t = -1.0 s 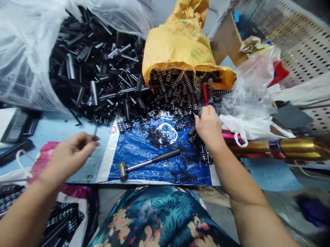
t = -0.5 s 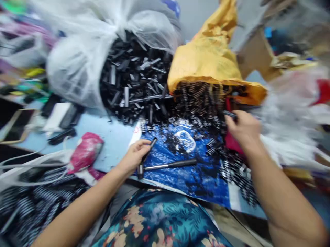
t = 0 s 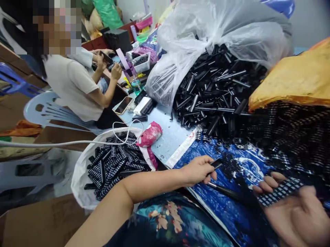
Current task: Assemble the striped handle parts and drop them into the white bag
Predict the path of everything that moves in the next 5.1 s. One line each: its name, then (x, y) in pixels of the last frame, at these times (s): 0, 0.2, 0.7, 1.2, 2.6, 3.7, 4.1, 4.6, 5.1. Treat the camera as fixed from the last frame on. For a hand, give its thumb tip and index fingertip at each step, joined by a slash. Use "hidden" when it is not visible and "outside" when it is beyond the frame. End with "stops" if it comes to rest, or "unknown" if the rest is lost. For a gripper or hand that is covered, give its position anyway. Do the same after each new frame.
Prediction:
small metal hammer with black grip: (223, 191) (223, 191) (223, 191) (223, 191) (223, 191) (232, 169) (204, 176) (217, 180) (237, 186)
glossy black handle shell: (215, 165) (213, 164) (228, 172) (223, 164) (219, 177) (193, 154) (193, 153) hidden hidden
black-and-white striped handle part: (279, 191) (270, 188) (252, 185) (232, 182) (225, 182) (193, 157) (194, 156) hidden hidden
left hand: (214, 172)/(215, 167) (214, 170)/(212, 170) (246, 187)/(240, 178) (223, 163)/(222, 178) (225, 173)/(221, 175) (194, 161)/(188, 156) (194, 161)/(190, 154) (187, 149)/(183, 144) (214, 123)/(211, 124)
right hand: (303, 176)/(275, 177) (275, 171)/(261, 170) unknown

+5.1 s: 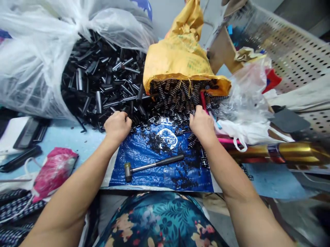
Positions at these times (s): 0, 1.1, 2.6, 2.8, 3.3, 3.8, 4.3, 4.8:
small metal hammer with black grip: (153, 165) (153, 165) (156, 158) (148, 153) (143, 174) (149, 169) (155, 167) (155, 167)
glossy black handle shell: hidden (143, 153) (126, 155) (124, 157) (125, 154) hidden hidden hidden
black-and-white striped handle part: hidden (165, 154) (127, 157) (126, 158) (126, 155) hidden hidden hidden
left hand: (128, 118)/(128, 120) (155, 154)/(151, 153) (128, 160)/(126, 155) (129, 162)/(126, 159) (122, 165)/(119, 161) (119, 136)/(117, 135) (121, 111)/(121, 113) (124, 138)/(120, 135)
right hand: (193, 117)/(195, 113) (170, 139)/(161, 141) (161, 163)/(158, 161) (155, 159)/(153, 157) (146, 176)/(142, 172) (150, 168)/(149, 163) (179, 115)/(179, 116) (175, 89)/(183, 87)

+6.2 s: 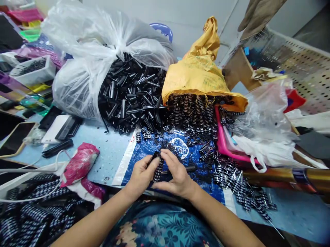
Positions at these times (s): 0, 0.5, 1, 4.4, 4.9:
glossy black handle shell: (153, 160) (155, 169) (139, 157) hidden hidden
black-and-white striped handle part: (158, 170) (159, 171) (140, 159) hidden hidden
left hand: (158, 159)/(158, 166) (161, 161)/(161, 165) (141, 162)/(139, 158) (100, 174)/(104, 167) (165, 147)/(172, 153)
right hand: (153, 187)/(164, 156) (154, 191)/(161, 160) (169, 171)/(167, 169) (180, 136)/(177, 134) (178, 156)/(174, 157)

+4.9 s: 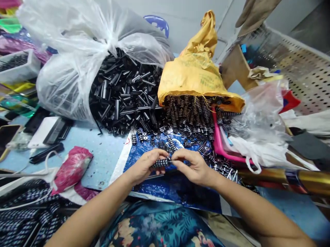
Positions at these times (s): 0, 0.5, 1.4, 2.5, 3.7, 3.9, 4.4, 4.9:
black-and-white striped handle part: (161, 163) (138, 153) (124, 146) (130, 151) (130, 151) hidden hidden hidden
left hand: (161, 152)/(168, 156) (148, 150)/(149, 150) (128, 145)/(126, 141) (134, 149)/(133, 145) (135, 151)/(134, 147) (147, 157)/(146, 155) (148, 136)/(147, 132) (126, 110)/(125, 109)
right hand: (174, 163)/(171, 163) (178, 119)/(177, 106) (177, 138)/(175, 131) (172, 135)/(172, 139) (191, 137)/(193, 140) (192, 144)/(194, 143) (173, 127)/(177, 121) (185, 146)/(175, 151)

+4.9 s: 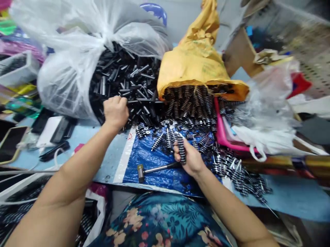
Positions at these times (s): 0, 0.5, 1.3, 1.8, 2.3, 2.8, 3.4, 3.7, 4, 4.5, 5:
small metal hammer with black grip: (161, 168) (161, 168) (161, 168) (161, 168) (165, 169) (157, 161) (165, 171) (163, 173) (166, 171) stops
glossy black handle shell: hidden (140, 156) (159, 164) (154, 176) (139, 158) (137, 158) hidden hidden hidden hidden hidden
black-and-white striped handle part: (181, 149) (177, 161) (166, 170) (159, 177) (140, 159) (138, 159) hidden hidden hidden hidden hidden
glossy black handle shell: hidden hidden hidden hidden hidden hidden hidden hidden hidden (125, 139) (154, 156)
black-and-white striped handle part: hidden hidden hidden hidden hidden hidden hidden hidden hidden (176, 118) (174, 157)
left hand: (127, 105)/(126, 104) (143, 154)/(140, 153) (168, 168)/(165, 168) (159, 169)/(159, 167) (144, 163)/(143, 159) (142, 165)/(137, 163) (95, 206)/(98, 197) (151, 128)/(152, 129) (153, 122)/(154, 124) (129, 133)/(130, 133) (165, 159)/(161, 160)
right hand: (187, 138)/(177, 144) (180, 146)/(168, 152) (163, 189)/(173, 159) (155, 191)/(163, 165) (166, 171)/(165, 164) (163, 167)/(160, 164) (167, 173)/(166, 169) (166, 164)/(164, 163) (181, 120)/(180, 119) (173, 121)/(178, 114) (176, 144)/(167, 146)

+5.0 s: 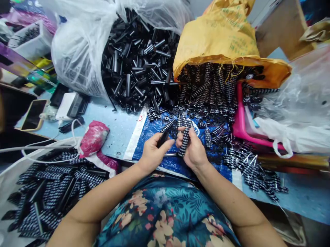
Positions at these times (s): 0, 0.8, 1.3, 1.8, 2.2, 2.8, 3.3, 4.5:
small metal hammer with black grip: (172, 155) (172, 155) (174, 156) (166, 146) (167, 157) (174, 155) stops
glossy black handle shell: (163, 138) (168, 150) (147, 136) (144, 139) (136, 147) hidden hidden hidden
black-and-white striped handle part: (185, 141) (173, 151) (148, 138) (145, 141) (137, 149) hidden hidden hidden
glossy black handle shell: hidden hidden hidden hidden hidden hidden (141, 94) (164, 148)
black-and-white striped handle part: hidden hidden hidden hidden hidden hidden (205, 96) (181, 144)
left hand: (175, 142)/(170, 142) (174, 143)/(174, 142) (151, 141)/(150, 137) (149, 146)/(145, 143) (130, 160)/(126, 154) (161, 103)/(154, 103) (139, 97)/(141, 99) (171, 138)/(165, 138)
right hand: (190, 127)/(178, 130) (170, 163)/(179, 143) (177, 156)/(175, 152) (173, 151)/(169, 148) (173, 158)/(170, 154) (203, 105)/(205, 103) (200, 105)/(210, 99) (188, 130)/(181, 135)

